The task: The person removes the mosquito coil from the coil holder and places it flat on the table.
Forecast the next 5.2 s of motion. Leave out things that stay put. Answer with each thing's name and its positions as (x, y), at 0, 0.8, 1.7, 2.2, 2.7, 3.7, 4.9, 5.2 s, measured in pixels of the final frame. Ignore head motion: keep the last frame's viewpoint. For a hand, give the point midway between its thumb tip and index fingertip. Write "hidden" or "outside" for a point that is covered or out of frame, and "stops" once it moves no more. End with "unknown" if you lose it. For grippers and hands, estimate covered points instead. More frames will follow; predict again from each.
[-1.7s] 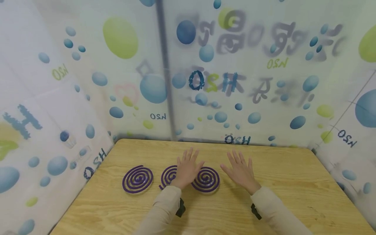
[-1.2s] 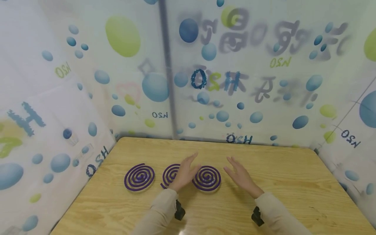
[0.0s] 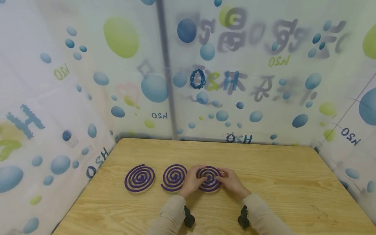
purple spiral mosquito coil: (209, 179) (212, 180) (211, 179) (211, 172) (213, 162) (209, 159) (208, 161) (208, 162)
left hand: (203, 173) (203, 174) (202, 171) (201, 166) (197, 163) (195, 159) stops
right hand: (214, 174) (217, 176) (217, 174) (219, 166) (219, 158) (217, 159) (218, 162) (219, 161)

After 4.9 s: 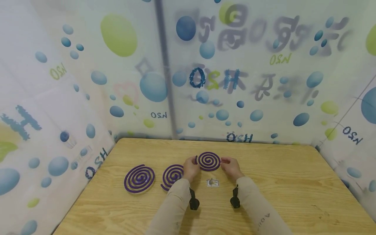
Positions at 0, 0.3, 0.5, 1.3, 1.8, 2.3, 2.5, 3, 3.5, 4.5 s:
left hand: (195, 161) (194, 158) (194, 157) (178, 156) (165, 164) (162, 168) (163, 170) (165, 174) (166, 174) (166, 169)
right hand: (218, 162) (220, 161) (219, 161) (205, 163) (189, 168) (185, 172) (183, 172) (182, 173) (183, 175) (184, 171)

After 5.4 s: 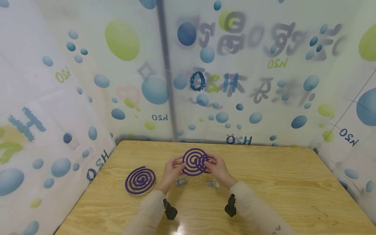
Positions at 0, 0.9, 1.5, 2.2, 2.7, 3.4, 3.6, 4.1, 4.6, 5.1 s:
purple spiral mosquito coil: (194, 162) (224, 160) (231, 161) (234, 162) (234, 163) stops
left hand: (182, 160) (211, 158) (217, 163) (219, 164) (219, 166) (219, 167) (219, 167) (216, 164) (211, 162) (193, 162)
right hand: (202, 159) (232, 157) (240, 160) (242, 163) (242, 165) (243, 165) (243, 165) (243, 164) (233, 159) (210, 158)

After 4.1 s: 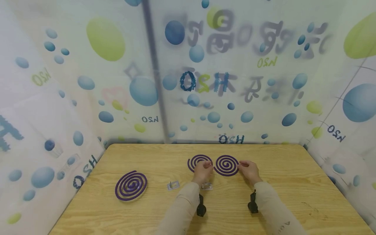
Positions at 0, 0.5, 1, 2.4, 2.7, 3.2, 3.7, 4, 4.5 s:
left hand: (208, 165) (204, 163) (185, 164) (119, 176) (116, 180) (116, 184) (117, 185) (119, 185) (123, 185)
right hand: (236, 164) (225, 160) (202, 159) (156, 168) (151, 171) (145, 175) (140, 183) (143, 184) (147, 184)

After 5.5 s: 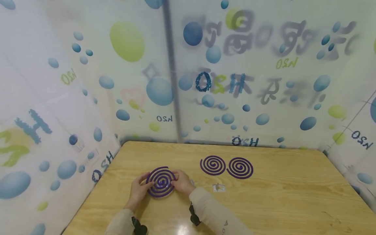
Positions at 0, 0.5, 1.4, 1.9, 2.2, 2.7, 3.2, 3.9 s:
purple spiral mosquito coil: (160, 182) (160, 182) (166, 172) (176, 160) (181, 158) (185, 161) (184, 163) (184, 164)
left hand: (149, 177) (147, 178) (152, 170) (162, 162) (166, 161) (170, 164) (170, 165) (169, 168)
right hand: (168, 178) (168, 178) (175, 166) (186, 157) (190, 155) (194, 159) (194, 164) (192, 166)

